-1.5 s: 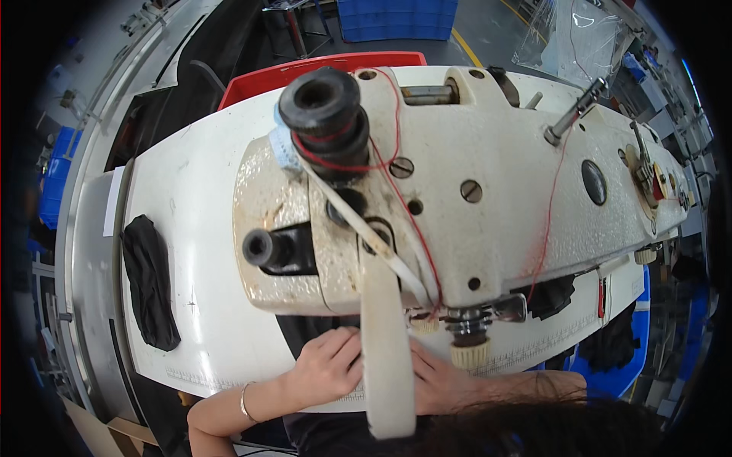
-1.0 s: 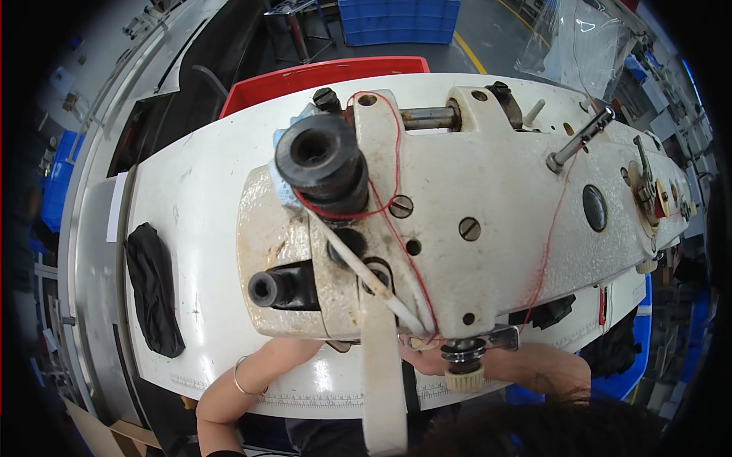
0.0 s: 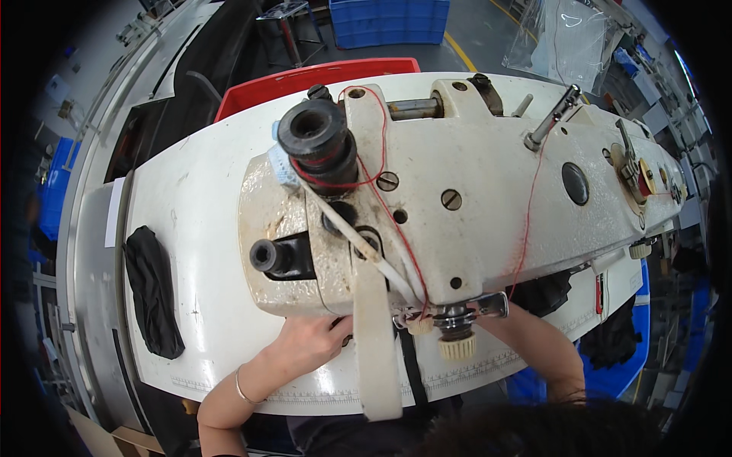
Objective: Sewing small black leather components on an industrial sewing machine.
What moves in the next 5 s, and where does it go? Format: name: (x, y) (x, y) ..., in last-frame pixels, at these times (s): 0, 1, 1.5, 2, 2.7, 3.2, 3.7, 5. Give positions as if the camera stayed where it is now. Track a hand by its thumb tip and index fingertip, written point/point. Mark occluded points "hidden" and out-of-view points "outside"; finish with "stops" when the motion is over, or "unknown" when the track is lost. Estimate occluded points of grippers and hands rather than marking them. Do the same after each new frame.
black fabric pouch with label: hidden (273, 319) (241, 346) (242, 329) (233, 285) (253, 276) (266, 287) (252, 299)
black binding strip: (412, 366) (350, 414) (358, 360) (365, 354) (358, 358) (381, 341) (375, 410) (375, 410)
left hand: (338, 330)/(358, 313) (336, 366)/(344, 352) (329, 342)/(306, 302) (339, 310)/(333, 299) (324, 257)/(336, 234) (272, 355)/(278, 324) (216, 362)/(242, 350) (314, 334)/(308, 323)
right hand: (408, 295)/(404, 287) (370, 417)/(359, 408) (350, 319)/(348, 325) (390, 361)/(369, 353) (393, 333)/(377, 325) (404, 411)/(380, 400) (305, 321)/(299, 302) (352, 340)/(346, 326)

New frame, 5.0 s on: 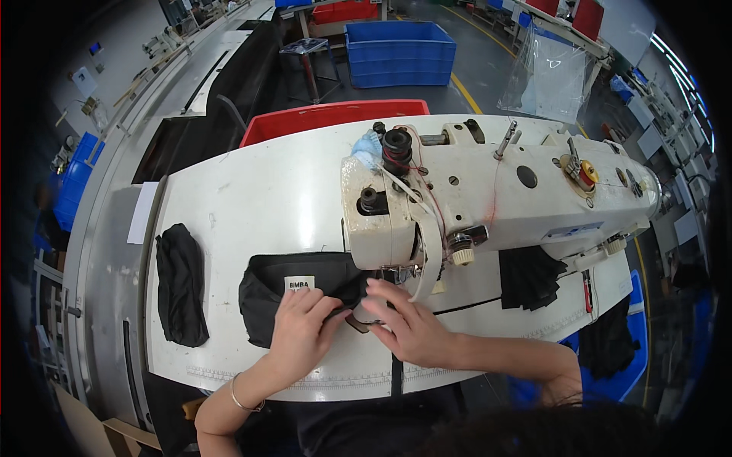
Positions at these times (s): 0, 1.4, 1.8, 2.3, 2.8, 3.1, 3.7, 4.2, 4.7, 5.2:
black fabric pouch with label: (292, 286) (267, 316) (270, 324) (280, 331) (287, 320) (283, 311) (277, 296) (275, 300) (282, 289) (295, 277)
black binding strip: (397, 371) (395, 337) (396, 347) (398, 344) (393, 348) (390, 352) (384, 358) (387, 348) (391, 340) (389, 337)
left hand: (342, 320)/(339, 309) (363, 326)/(367, 304) (358, 322)/(357, 319) (366, 328)/(367, 316) (369, 327)/(372, 311) (371, 319)/(385, 299) (368, 314)/(381, 295) (368, 320)/(381, 303) (369, 311)/(385, 291) (369, 319)/(379, 300)
right hand: (375, 327)/(371, 313) (409, 335)/(414, 334) (410, 333)/(415, 332) (406, 335)/(411, 333) (412, 329)/(412, 325) (413, 328)/(415, 322) (409, 328)/(399, 319) (407, 333)/(400, 325) (402, 330)/(400, 321) (420, 317)/(416, 309)

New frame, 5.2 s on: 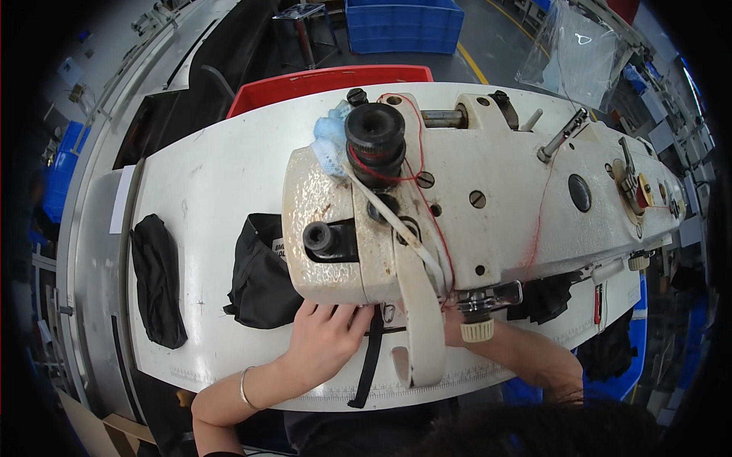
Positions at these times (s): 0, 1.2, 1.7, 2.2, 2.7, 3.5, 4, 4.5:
black fabric pouch with label: (265, 280) (267, 337) (251, 317) (320, 327) (312, 317) (327, 334) (320, 337) (298, 338)
black binding strip: (372, 354) hidden hidden (385, 345) (381, 333) (386, 349) (388, 359) hidden
left hand: (351, 326)/(362, 306) (346, 349)/(365, 324) (352, 323)/(365, 303) (357, 407)/(358, 398) (270, 336)/(280, 329) (359, 408)/(370, 398) (369, 399)/(377, 387) (362, 405)/(380, 383)
right hand: (411, 318)/(406, 310) (405, 351)/(407, 345) (406, 334)/(402, 325) (407, 388)/(394, 375) (402, 386)/(393, 378) (407, 395)/(396, 385) (411, 400)/(402, 387) (414, 400)/(404, 386)

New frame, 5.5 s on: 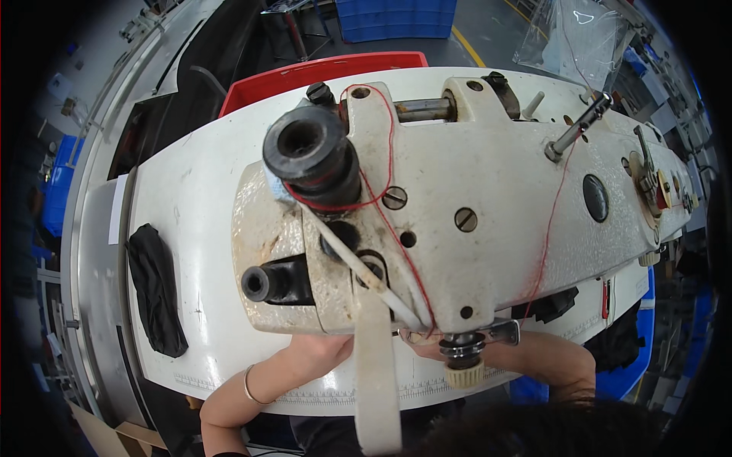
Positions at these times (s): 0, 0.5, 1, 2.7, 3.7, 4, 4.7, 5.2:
black fabric pouch with label: hidden hidden hidden (304, 346) (538, 344) hidden hidden hidden
black fabric pouch with label: (156, 290) (156, 290) (156, 290) (156, 290) (156, 290) (156, 290) (151, 284) (253, 282)
left hand: (356, 335)/(362, 312) (354, 346)/(359, 319) (359, 341)/(363, 310) (367, 431)/(371, 427) (389, 384)/(397, 374) (268, 368)/(263, 369) (175, 339)/(162, 329) (149, 291)/(152, 285)
right hand: (406, 332)/(397, 322) (418, 331)/(417, 323) (415, 331)/(414, 325) (367, 339)/(347, 342) (514, 359)/(526, 349) (557, 379)/(559, 378) (181, 326)/(170, 306) (280, 369)/(248, 347)

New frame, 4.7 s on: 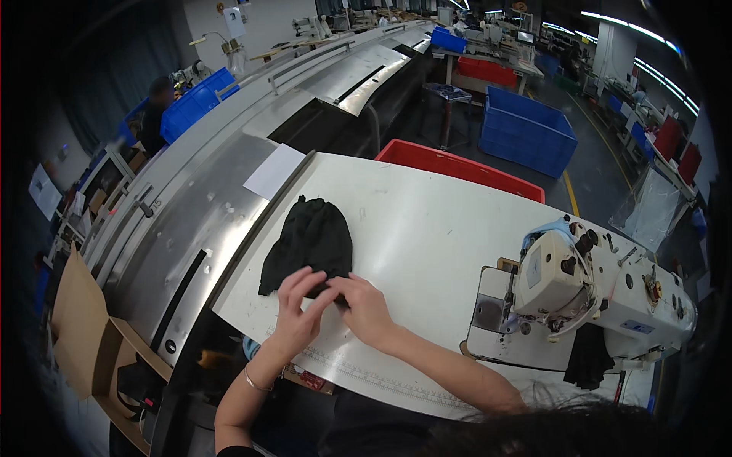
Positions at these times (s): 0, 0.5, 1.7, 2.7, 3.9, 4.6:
black fabric pouch with label: (316, 246) (456, 285) (394, 326) (451, 342) (474, 335) (474, 335)
left hand: (316, 298)/(326, 284) (322, 249)/(326, 248) (452, 290)/(466, 284) (469, 306)/(476, 291) (522, 393)/(542, 382) (568, 317)/(571, 310)
right hand: (333, 292)/(337, 272) (437, 351)/(431, 325) (413, 367)/(406, 349) (472, 388)/(467, 372) (580, 304)/(585, 289) (589, 308)/(587, 303)

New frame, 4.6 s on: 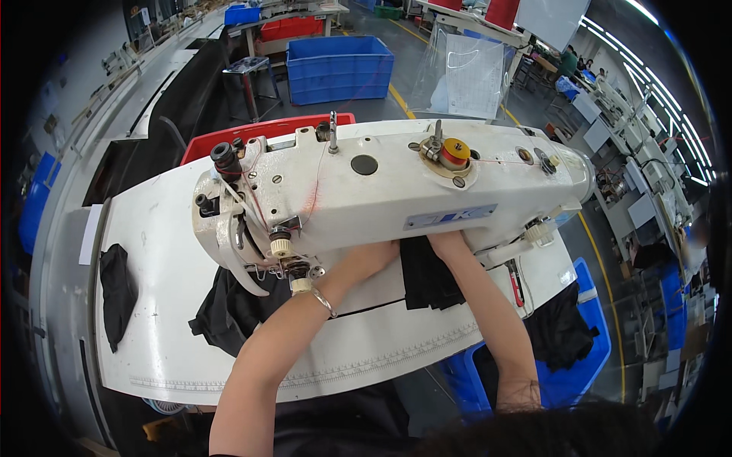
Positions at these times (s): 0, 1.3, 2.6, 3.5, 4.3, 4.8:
black fabric pouch with label: (234, 311) (234, 311) (234, 311) (227, 301) (226, 302) (214, 281)
black binding strip: hidden (312, 395) hidden (279, 341) (304, 351) (320, 357)
left hand: (393, 233)/(397, 223) (295, 400)/(289, 357) (242, 454)/(237, 445) (260, 352)/(257, 342) (273, 353)/(268, 323) (268, 311)/(271, 296)
right hand: (414, 212)/(412, 208) (319, 419)/(313, 384) (360, 427)/(356, 403) (279, 347)/(263, 333) (309, 442)/(288, 442) (312, 328)/(301, 317)

